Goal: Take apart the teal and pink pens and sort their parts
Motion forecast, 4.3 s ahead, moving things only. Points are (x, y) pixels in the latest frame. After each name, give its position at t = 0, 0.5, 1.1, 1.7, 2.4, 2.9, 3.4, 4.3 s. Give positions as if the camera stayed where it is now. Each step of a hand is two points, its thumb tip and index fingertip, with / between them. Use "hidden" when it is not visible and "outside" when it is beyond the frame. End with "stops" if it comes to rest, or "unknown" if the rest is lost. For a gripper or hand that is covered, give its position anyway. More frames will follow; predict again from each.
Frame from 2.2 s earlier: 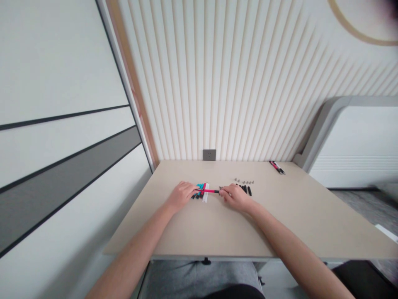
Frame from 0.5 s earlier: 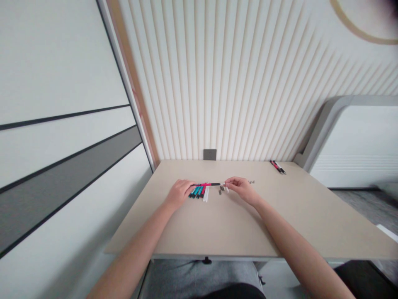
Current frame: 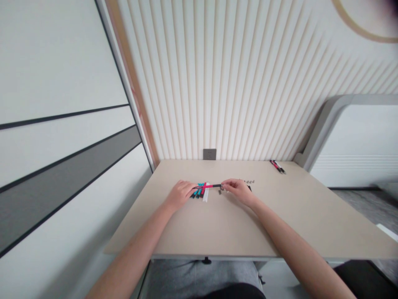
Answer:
left hand: (196, 191)/(199, 188) (196, 189)/(198, 186) (196, 189)/(199, 187) (196, 190)/(198, 187) (196, 190)/(198, 187) (197, 191)/(198, 188) (197, 190)/(194, 191) (198, 192)/(192, 195)
right hand: (223, 186)/(221, 186) (222, 189)/(221, 186) (222, 189)/(221, 188) (223, 188)/(225, 198) (223, 189)/(221, 192) (221, 192)/(217, 192) stops

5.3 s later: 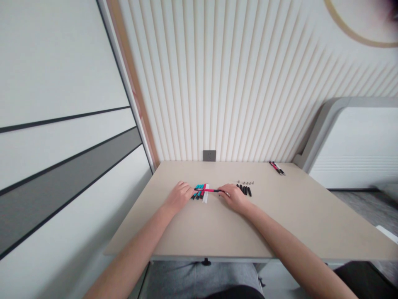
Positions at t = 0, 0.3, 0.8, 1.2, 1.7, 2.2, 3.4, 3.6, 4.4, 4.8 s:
pink pen with black grip: (209, 190) (209, 187) (204, 188) (210, 186) (221, 176) (272, 171) (274, 166) stops
teal pen barrel: hidden hidden hidden hidden (193, 190) (193, 190) (193, 190) (187, 188) (182, 189) (186, 186)
left hand: (197, 191)/(192, 196) (197, 190)/(191, 193) (198, 191)/(194, 194) (197, 190)/(194, 189) (191, 184)/(192, 183) (189, 185)/(190, 187) (193, 186)/(193, 188) (190, 186)/(192, 185) (184, 191)/(186, 186) (183, 186)/(189, 185)
right hand: (220, 192)/(216, 192) (220, 190)/(217, 189) (217, 194)/(215, 194) (221, 188)/(219, 188) (232, 179)/(230, 178) (277, 176)/(277, 178) (280, 174)/(281, 176) (280, 175)/(281, 177) (263, 176)/(261, 175) (263, 176)/(261, 175)

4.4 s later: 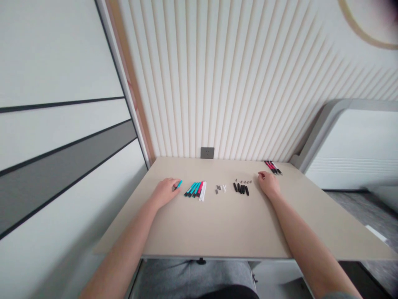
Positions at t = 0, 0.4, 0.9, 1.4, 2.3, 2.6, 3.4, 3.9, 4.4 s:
teal pen barrel: (177, 186) (182, 183) (189, 183) (191, 184) (198, 194) (200, 190) stops
left hand: (180, 188)/(182, 183) (179, 184)/(185, 183) (184, 184)/(189, 182) (185, 184)/(191, 183) (198, 199)/(202, 193) (196, 194)/(198, 190) stops
right hand: (260, 175)/(258, 174) (260, 176)/(258, 174) (259, 174)/(256, 172) (233, 171)/(230, 172) (207, 196)/(205, 195) (209, 193)/(207, 193) (218, 192)/(216, 191) (218, 192)/(216, 190) (215, 187)/(213, 187)

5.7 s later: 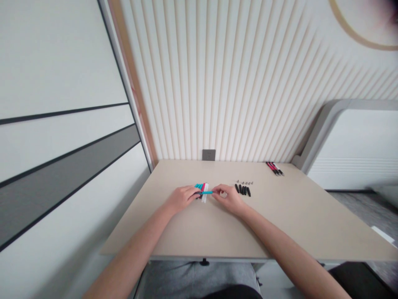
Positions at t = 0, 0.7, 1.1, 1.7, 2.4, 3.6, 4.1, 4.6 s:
teal pen barrel: (205, 193) (204, 194) (200, 186) (201, 188) (201, 190) (204, 191) (201, 189) (204, 193)
white ink refill: hidden hidden (206, 195) (207, 204) (208, 203) (217, 192) (216, 189) (215, 194)
left hand: (198, 197)/(201, 193) (198, 198)/(200, 195) (193, 189)/(195, 187) (194, 191)/(195, 189) (194, 192)/(196, 191) stops
right hand: (214, 195)/(212, 194) (213, 194)/(212, 193) (212, 199)/(207, 196) (211, 206)/(205, 206) (209, 205)/(207, 204) (217, 193)/(210, 186) (220, 190)/(217, 190) (217, 195)/(214, 195)

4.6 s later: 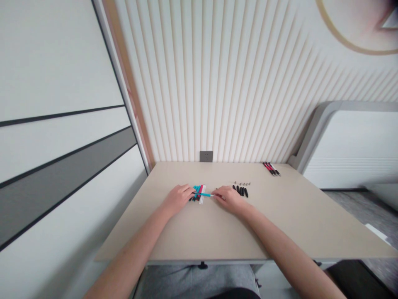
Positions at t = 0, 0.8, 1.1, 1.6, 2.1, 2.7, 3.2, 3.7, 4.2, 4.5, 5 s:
white ink refill: (213, 195) (222, 190) (223, 187) (220, 195) (219, 202) (219, 202) (219, 202) (219, 202) (219, 202) (220, 202) (218, 192)
right hand: (215, 197)/(212, 197) (230, 186)/(226, 187) (232, 183)/(227, 184) (229, 191)/(225, 192) (228, 192)/(224, 193) (223, 191)/(222, 193) (214, 194)/(211, 192) (216, 194)/(215, 190) (230, 198)/(229, 201) (229, 198)/(228, 200) (230, 190)/(229, 193)

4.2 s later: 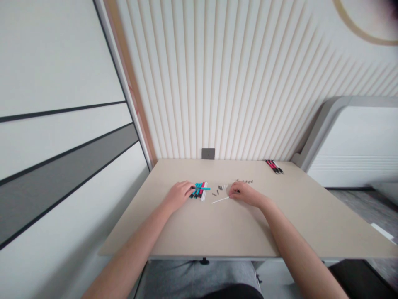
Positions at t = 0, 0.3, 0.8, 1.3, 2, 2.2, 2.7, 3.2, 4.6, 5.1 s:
white ink refill: (221, 199) (221, 199) (220, 189) (219, 189) (218, 187) stops
right hand: (231, 195)/(231, 198) (230, 195)/(230, 197) (232, 187)/(230, 190) (224, 189)/(223, 189) (221, 187)/(218, 186) (221, 188)/(219, 191) (220, 187)/(217, 187) (225, 183)/(221, 180) (222, 191)/(219, 187) (225, 185)/(221, 184)

